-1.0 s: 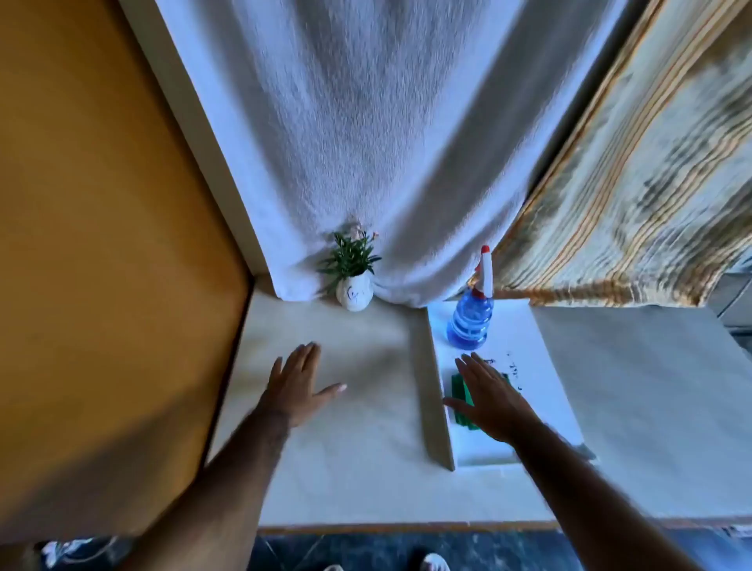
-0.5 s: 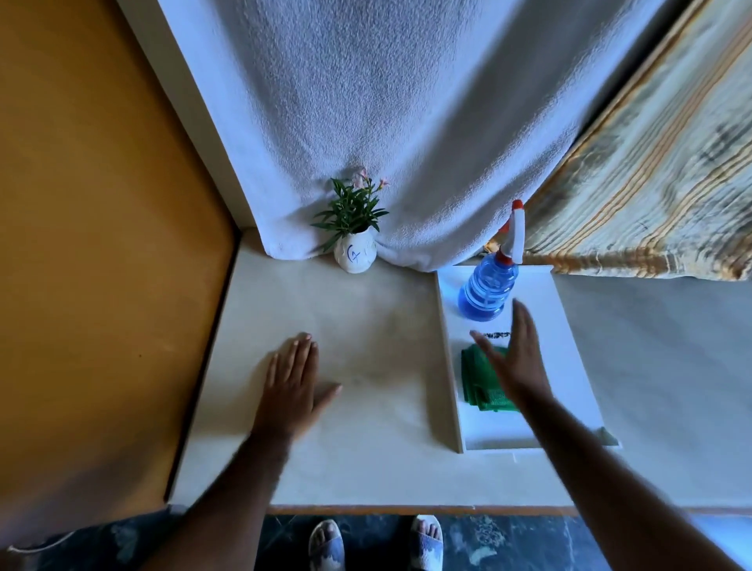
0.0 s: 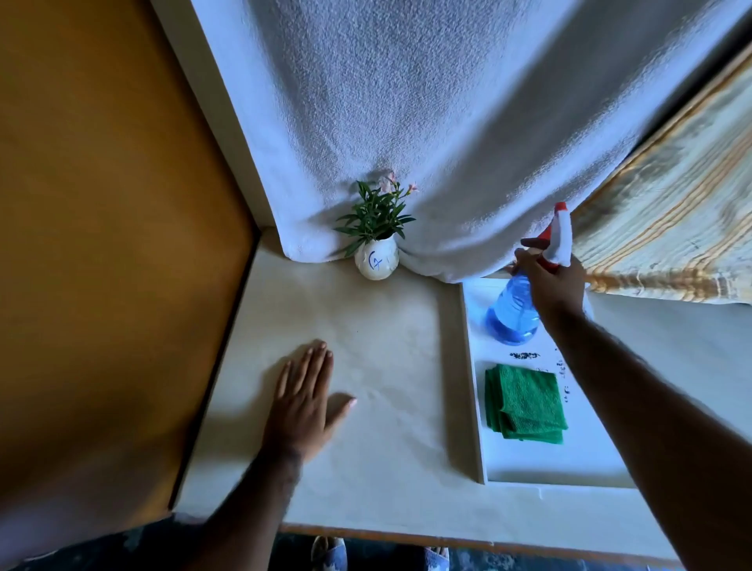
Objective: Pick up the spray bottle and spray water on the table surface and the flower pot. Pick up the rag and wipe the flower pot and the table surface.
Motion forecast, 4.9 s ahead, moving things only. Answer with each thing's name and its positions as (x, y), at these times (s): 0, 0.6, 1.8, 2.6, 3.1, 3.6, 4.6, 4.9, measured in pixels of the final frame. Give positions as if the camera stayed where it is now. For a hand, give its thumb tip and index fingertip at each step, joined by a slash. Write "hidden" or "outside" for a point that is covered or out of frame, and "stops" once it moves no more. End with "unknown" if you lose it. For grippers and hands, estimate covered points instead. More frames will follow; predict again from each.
blue spray bottle: (528, 292) (422, 345) (475, 283) (527, 285) stops
green rag: (525, 403) (525, 403) (525, 403) (525, 403) (522, 402) (462, 357) (351, 290) (351, 291)
right hand: (523, 255)/(524, 246) (395, 299)/(397, 295) (475, 249)/(470, 226) (508, 261)/(536, 240) (503, 436)/(511, 378) (475, 363)/(456, 342) (363, 288)/(346, 291) (360, 296)/(343, 293)

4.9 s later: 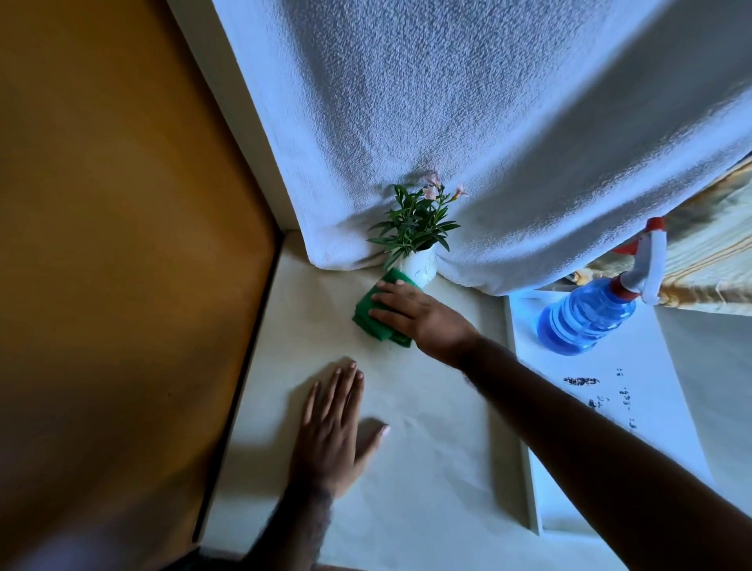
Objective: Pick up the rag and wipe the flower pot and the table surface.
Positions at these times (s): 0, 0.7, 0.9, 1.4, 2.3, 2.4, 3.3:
green rag: (387, 308) (411, 304) (413, 316) (404, 288) (390, 312) (388, 326) (584, 426)
right hand: (396, 313)/(376, 308) (417, 315)/(401, 303) (419, 329)/(403, 313) (405, 297)/(392, 294) (422, 321)/(384, 305) (412, 333)/(380, 321) (576, 467)/(574, 401)

